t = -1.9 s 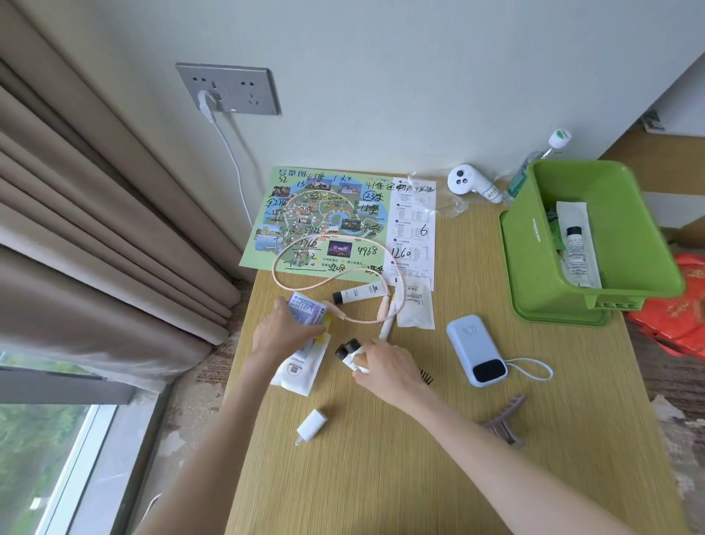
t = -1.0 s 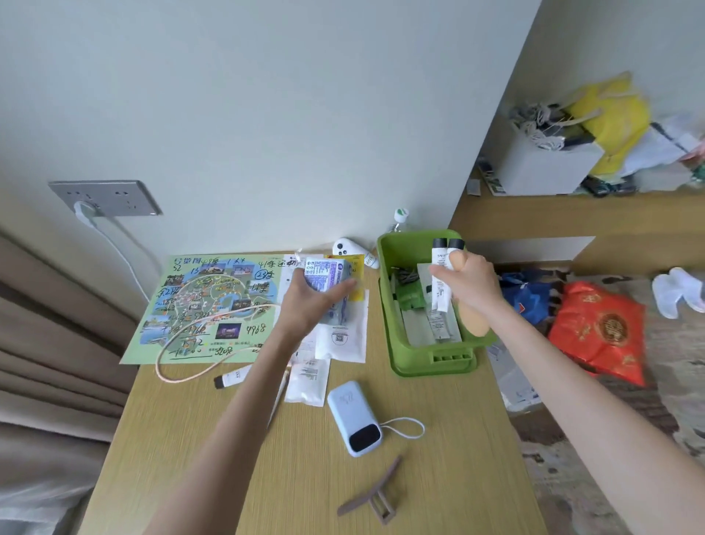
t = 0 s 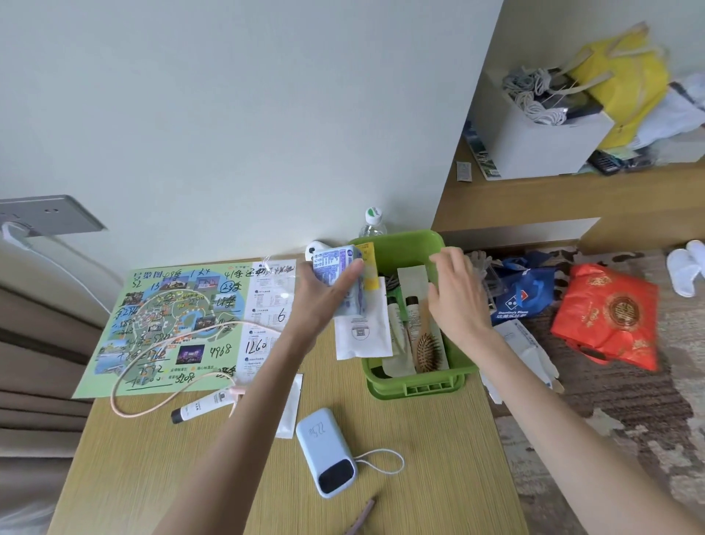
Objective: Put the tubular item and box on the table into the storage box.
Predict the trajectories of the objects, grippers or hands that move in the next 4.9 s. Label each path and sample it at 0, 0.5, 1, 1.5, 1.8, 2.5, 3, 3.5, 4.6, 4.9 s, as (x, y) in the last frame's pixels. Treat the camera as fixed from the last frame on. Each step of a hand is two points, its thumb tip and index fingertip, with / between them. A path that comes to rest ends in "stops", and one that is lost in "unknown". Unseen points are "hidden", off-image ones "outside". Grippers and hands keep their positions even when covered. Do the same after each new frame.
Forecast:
purple tissue pack with flat packets: (346, 287) (410, 295) stops
white sachet: (291, 408) (291, 408) (291, 408) (291, 408) (280, 407) (280, 424) (306, 392) (326, 416) hidden hidden
white tube with black cap: (204, 406) (204, 406) (204, 406) (204, 406) (204, 406) (204, 406) (209, 401) (197, 415) (373, 299) hidden
white pen-shaped stick: (239, 432) (239, 432) (239, 432) (239, 432) (246, 420) (200, 432) (203, 387) (193, 407) (366, 287) hidden
left hand: (362, 262)/(336, 264) (416, 299)/(384, 280) (319, 295)/(321, 290) (242, 419)/(231, 426) (242, 430)/(236, 397) (201, 427)/(206, 430) (203, 406)/(189, 392) (194, 430)/(177, 425) (375, 296)/(368, 300) (398, 304)/(387, 293)
right hand: (435, 282)/(434, 258) (456, 304)/(459, 270) (425, 305)/(428, 273) (280, 396)/(262, 384) (287, 425)/(261, 402) (285, 417)/(266, 401) (278, 388)/(286, 379) (307, 408)/(310, 414) (452, 307)/(456, 285) (463, 328)/(462, 286)

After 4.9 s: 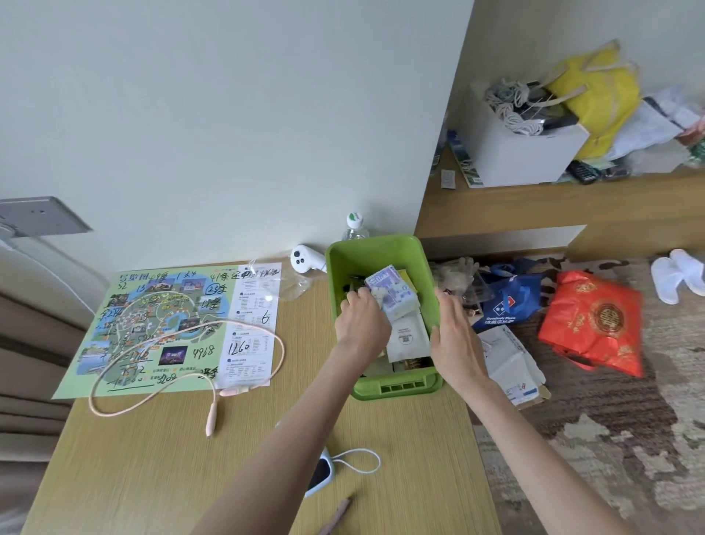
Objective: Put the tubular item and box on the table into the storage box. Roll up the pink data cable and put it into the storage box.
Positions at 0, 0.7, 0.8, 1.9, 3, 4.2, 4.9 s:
pink data cable: (187, 364) (187, 364) (187, 364) (169, 393) (143, 429) (150, 338) (31, 227)
white charger plug: outside outside outside outside (67, 481) outside outside
left hand: (374, 305)/(365, 295) (223, 396)/(221, 376) (219, 406)/(219, 384) (135, 450)/(152, 450) (96, 486)/(82, 469) outside outside
right hand: (438, 329)/(437, 289) (321, 388)/(308, 359) (304, 419)/(284, 393) (212, 435)/(215, 441) (112, 454)/(106, 451) outside outside

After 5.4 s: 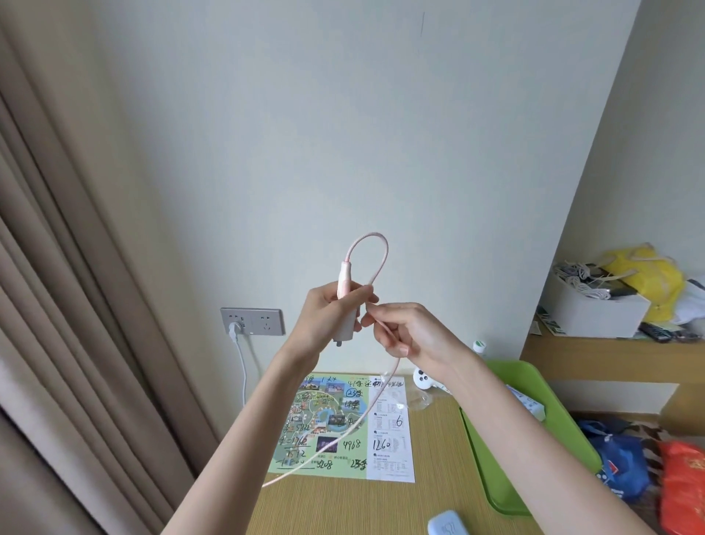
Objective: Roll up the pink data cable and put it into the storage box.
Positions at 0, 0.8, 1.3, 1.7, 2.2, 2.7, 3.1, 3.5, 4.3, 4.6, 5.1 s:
pink data cable: (369, 298) (333, 307) (368, 312) (354, 293) (356, 298) (357, 301) (326, 309) (309, 311) (374, 329) (342, 296) (365, 311)
white charger plug: (344, 324) (276, 305) (330, 346) (312, 322) (329, 331) (341, 329) (322, 327) (291, 336) (338, 367) (316, 336) (338, 347)
left hand: (371, 287)/(373, 303) (295, 278)/(300, 280) (376, 317)/(371, 335) (347, 289)/(352, 300) (358, 298)/(369, 298) (361, 295)/(364, 308) (326, 298)/(325, 301) (303, 305)/(311, 310) (377, 334)/(386, 350) (341, 298)/(358, 304) (365, 305)/(376, 319)
right hand: (367, 305)/(365, 327) (405, 299)/(407, 313) (371, 279)/(376, 298) (407, 281)/(400, 307) (370, 299)/(368, 325) (360, 313)/(363, 340) (352, 338)/(354, 357) (386, 342)/(384, 353) (368, 310)/(397, 295) (407, 297)/(398, 322) (365, 316)/(368, 350)

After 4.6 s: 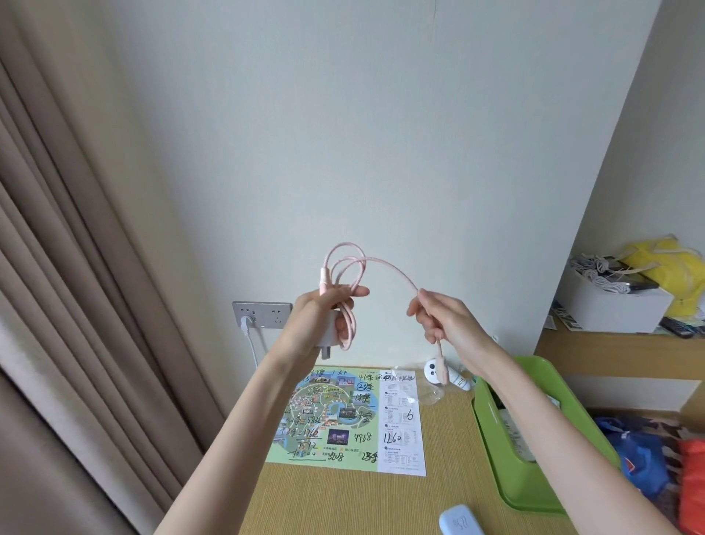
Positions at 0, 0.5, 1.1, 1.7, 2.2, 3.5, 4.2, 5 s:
pink data cable: (352, 289) (376, 304) (387, 348) (398, 342) (409, 324) (419, 342) (504, 373) (571, 426)
white charger plug: (327, 329) (350, 340) (357, 378) (359, 363) (363, 363) hidden hidden hidden
left hand: (352, 291)/(369, 296) (377, 298)/(387, 312) (389, 358)/(382, 369) (402, 339)/(402, 356) (418, 334)/(412, 344) (418, 353)/(405, 333) (514, 383)/(497, 382) (558, 429)/(548, 409)
right hand: (419, 290)/(410, 316) (376, 309)/(380, 344) (386, 331)/(389, 334) (393, 316)/(387, 316) (407, 325)/(399, 324) (424, 347)/(420, 338) (519, 379)/(521, 382) (589, 415)/(595, 425)

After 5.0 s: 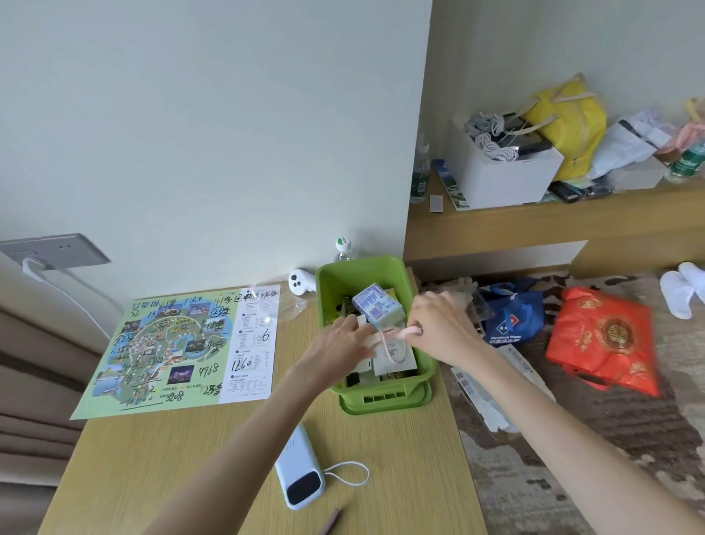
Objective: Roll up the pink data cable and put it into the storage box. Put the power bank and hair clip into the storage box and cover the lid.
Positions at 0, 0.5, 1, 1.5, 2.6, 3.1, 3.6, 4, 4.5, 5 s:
pink data cable: (391, 340) (393, 357) (385, 363) stops
light blue power bank: (298, 468) (298, 468) (298, 468) (295, 466) (273, 438) (291, 331) (358, 291) (374, 306) (356, 306) (358, 304)
brown hair clip: (331, 522) (331, 522) (331, 522) (331, 522) (384, 333) (355, 326) (348, 348) stops
left hand: (376, 346)/(374, 323) (385, 364)/(382, 358) (306, 370)/(311, 371) (276, 487)/(320, 451) (291, 444)/(284, 415) (292, 310)/(306, 332) (360, 274)/(364, 283) (369, 283)/(364, 295) (345, 297)/(335, 292) (342, 302)/(340, 299)
right hand: (411, 326)/(416, 335) (402, 353)/(405, 351) (368, 399)/(363, 391) (334, 533)/(310, 523) (400, 346)/(399, 349) (361, 331)/(371, 322) (414, 328)/(424, 308) (416, 329)/(422, 314) stops

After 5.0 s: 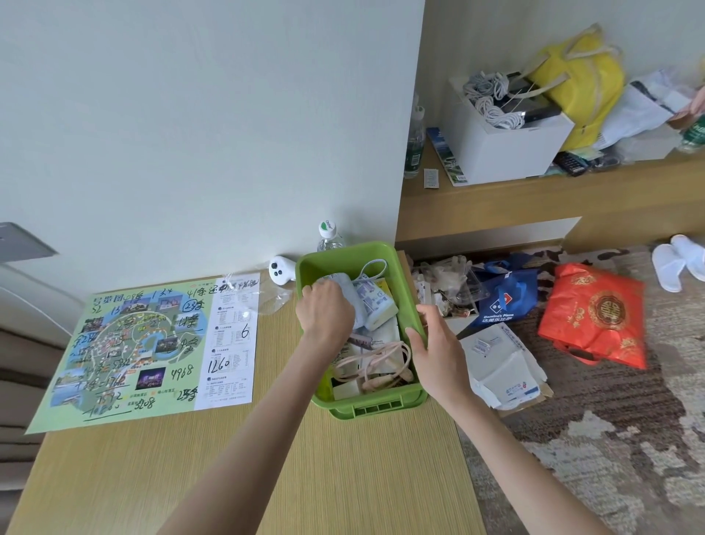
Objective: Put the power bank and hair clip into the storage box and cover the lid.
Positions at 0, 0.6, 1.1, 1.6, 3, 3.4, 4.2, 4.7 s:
light blue power bank: (346, 300) (336, 304) (336, 304) (336, 304) (200, 374) hidden hidden hidden
green storage box: (361, 329) (361, 330) (282, 360) (200, 426) (148, 509) stops
green box lid: (373, 411) (373, 411) (373, 411) (373, 411) (196, 401) (184, 378) (183, 433) (184, 438)
left hand: (327, 298)/(326, 294) (310, 314)/(298, 302) (222, 348)/(217, 334) (142, 421)/(136, 410) (177, 392)/(170, 365) (158, 387)/(167, 368) (132, 441)/(118, 418) (130, 448)/(123, 423)
right hand: (411, 327)/(416, 310) (410, 322)/(413, 302) (341, 351)/(337, 332) (260, 401)/(262, 390) (247, 413)/(256, 422) (227, 430)/(242, 445) (266, 450)/(278, 455) (262, 453)/(278, 452)

